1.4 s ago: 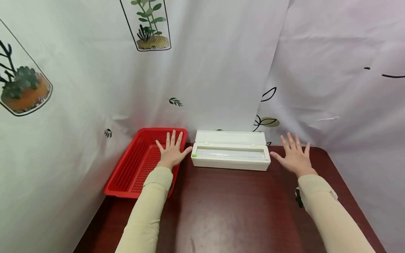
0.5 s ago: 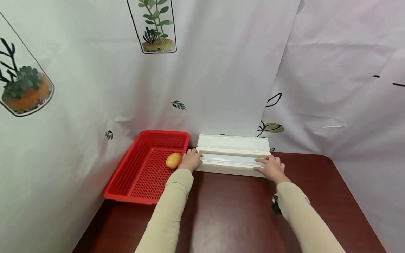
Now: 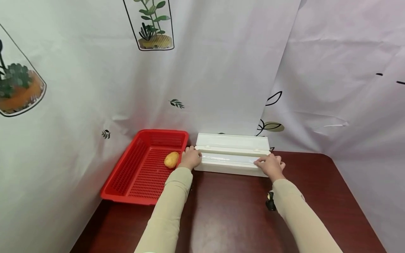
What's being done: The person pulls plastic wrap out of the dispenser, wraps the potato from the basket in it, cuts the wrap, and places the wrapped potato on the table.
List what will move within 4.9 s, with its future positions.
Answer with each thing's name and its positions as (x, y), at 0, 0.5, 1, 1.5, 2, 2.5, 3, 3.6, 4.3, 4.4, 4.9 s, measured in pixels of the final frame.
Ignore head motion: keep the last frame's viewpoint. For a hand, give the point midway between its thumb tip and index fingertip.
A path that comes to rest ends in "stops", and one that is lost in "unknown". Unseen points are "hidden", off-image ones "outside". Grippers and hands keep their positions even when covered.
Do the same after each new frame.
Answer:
clear plastic wrap sheet: hidden hidden (233, 159) (232, 157) (232, 157) (231, 157) (232, 149) (233, 142) (237, 134) (237, 133) (237, 131)
left hand: (197, 158) (197, 154) (199, 152) (198, 150) (198, 148) (196, 144) (197, 132) (194, 116) (195, 103) (195, 101) (193, 95)
right hand: (254, 165) (261, 157) (264, 156) (260, 154) (260, 157) (261, 152) (265, 139) (269, 122) (280, 108) (281, 108) (286, 102)

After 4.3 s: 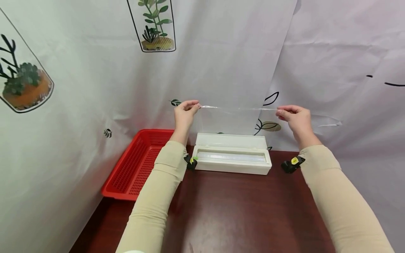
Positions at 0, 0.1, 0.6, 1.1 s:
left hand: (196, 102) (195, 101) (194, 95) (190, 89)
right hand: (276, 108) (277, 107) (283, 102) (288, 95)

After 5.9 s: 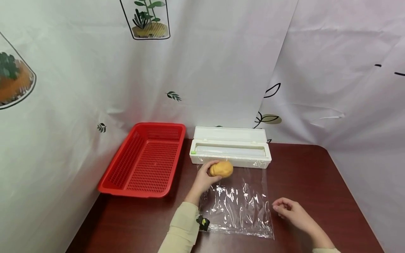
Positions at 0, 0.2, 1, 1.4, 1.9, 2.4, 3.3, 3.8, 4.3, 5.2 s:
yellow potato: (221, 169) (226, 175) (231, 185) (230, 184) (233, 178) stops
green slide cutter: (194, 153) (194, 153) (194, 153) (194, 153) (194, 153) (192, 153) (239, 155) (267, 157) stops
left hand: (218, 171) (223, 177) (227, 186) (225, 182) (188, 155) (190, 156) (191, 154) (190, 155) (188, 164) (197, 209)
right hand: (273, 209) (273, 209) (273, 212) (268, 204) (205, 152) (187, 155) (235, 157) (265, 159) (270, 172) (269, 217)

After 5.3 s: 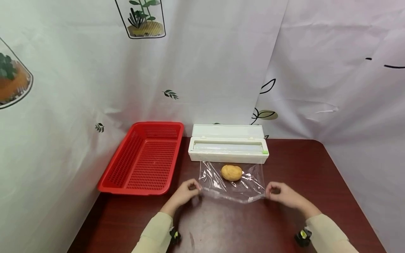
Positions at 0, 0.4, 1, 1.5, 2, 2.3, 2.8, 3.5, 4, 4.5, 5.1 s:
yellow potato: (232, 173) (232, 173) (232, 173) (232, 173) (232, 180) (234, 191) (234, 192) (233, 187) (228, 190) stops
clear plastic wrap sheet: (232, 184) (231, 179) (231, 177) (231, 176) (230, 177) (231, 188) (231, 190) (231, 185) (228, 188) stops
left hand: (197, 194) (198, 170) (196, 165) (196, 158) (192, 169) (197, 189) (202, 191) (200, 183) (202, 180) (214, 168) (226, 187)
right hand: (266, 199) (261, 173) (261, 167) (261, 161) (265, 170) (263, 191) (256, 191) (259, 186) (255, 199) (244, 219) (238, 213)

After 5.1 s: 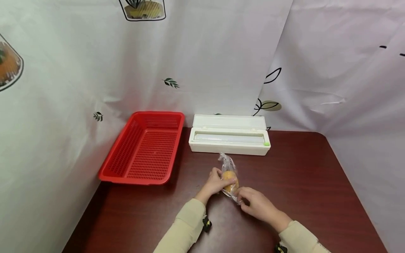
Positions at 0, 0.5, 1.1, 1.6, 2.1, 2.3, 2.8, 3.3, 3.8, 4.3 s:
yellow potato: (230, 182) (234, 183) (235, 181) (238, 181) (238, 182) (238, 181) (237, 181) (237, 180) (239, 182) (237, 177)
clear plastic wrap sheet: (230, 179) (234, 178) (235, 176) stops
left hand: (227, 179) (228, 178) (229, 182) (232, 184) (232, 184) (231, 185) (227, 183) (232, 184) (233, 184) (233, 180)
right hand: (238, 206) (235, 201) (238, 194) (240, 188) (241, 178) (241, 179) (240, 168) (235, 160) (237, 179) (241, 174)

